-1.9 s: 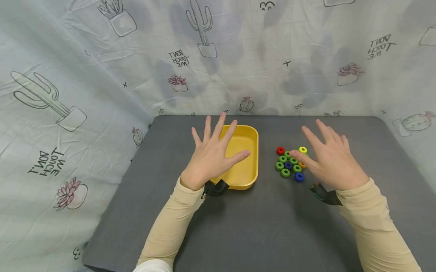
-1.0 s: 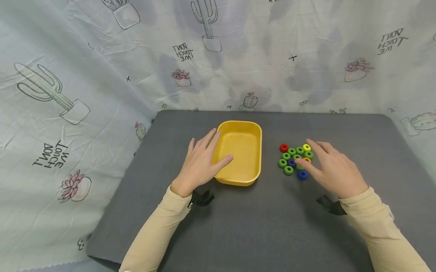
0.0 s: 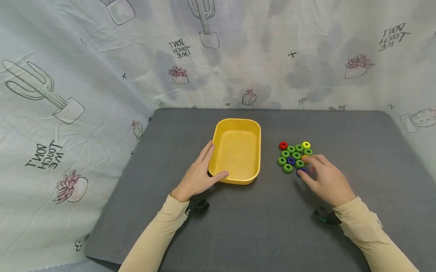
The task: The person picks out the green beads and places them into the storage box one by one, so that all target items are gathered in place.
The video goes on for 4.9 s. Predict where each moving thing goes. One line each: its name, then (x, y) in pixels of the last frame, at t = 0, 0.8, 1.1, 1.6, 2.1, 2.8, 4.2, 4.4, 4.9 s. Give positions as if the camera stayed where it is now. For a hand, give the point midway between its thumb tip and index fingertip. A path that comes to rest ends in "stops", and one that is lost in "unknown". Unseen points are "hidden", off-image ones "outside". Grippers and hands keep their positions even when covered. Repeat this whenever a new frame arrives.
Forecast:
green ring bead: (287, 168) (287, 168) (287, 168) (286, 173) (286, 174) (288, 171) (254, 139) (245, 135) (233, 130)
right hand: (299, 168) (291, 174) (286, 175) (286, 180) (288, 179) (286, 175) (251, 142) (243, 137) (229, 131)

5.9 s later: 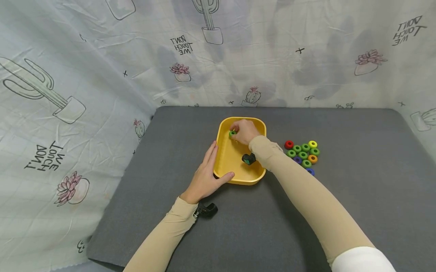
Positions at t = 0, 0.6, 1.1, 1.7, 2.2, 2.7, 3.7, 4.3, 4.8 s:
right hand: (228, 134) (229, 134) (229, 133) (228, 132) (229, 133) (235, 134) (266, 150) (279, 157) (283, 161)

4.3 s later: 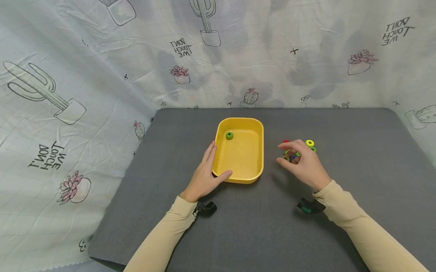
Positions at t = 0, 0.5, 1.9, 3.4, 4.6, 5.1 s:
green ring bead: (285, 159) (285, 159) (284, 161) (278, 170) (278, 167) (275, 157)
right hand: (276, 155) (280, 159) (280, 163) (274, 174) (274, 171) (272, 159)

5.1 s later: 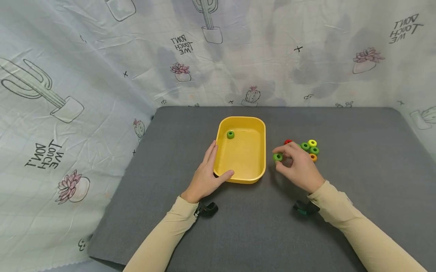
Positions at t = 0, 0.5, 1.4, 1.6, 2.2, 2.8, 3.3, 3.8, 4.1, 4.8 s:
green ring bead: (277, 157) (256, 136) (238, 129) (238, 130) (238, 132) stops
right hand: (274, 159) (254, 138) (234, 130) (234, 131) (234, 133) (235, 133) (234, 132) (235, 130) (240, 126) (251, 131)

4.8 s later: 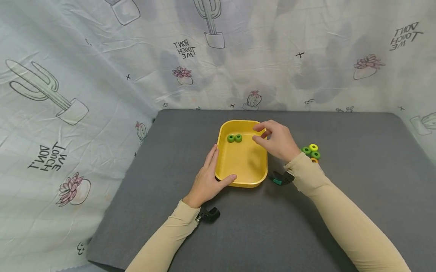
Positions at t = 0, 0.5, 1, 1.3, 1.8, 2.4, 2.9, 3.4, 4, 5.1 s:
right hand: (252, 135) (268, 139) (282, 146) (293, 154) (305, 164) (304, 168) (302, 171) (302, 172) (302, 172) (302, 167)

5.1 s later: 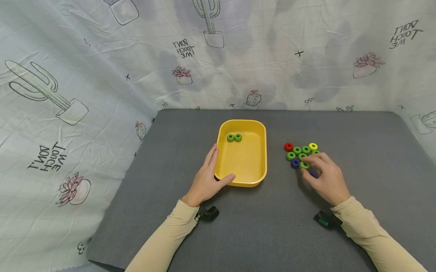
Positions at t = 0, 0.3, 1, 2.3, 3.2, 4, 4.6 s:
green ring bead: (305, 165) (300, 164) (280, 155) (240, 135) (231, 139) (229, 144) (228, 143)
right hand: (301, 167) (297, 166) (277, 158) (236, 138) (227, 140) stops

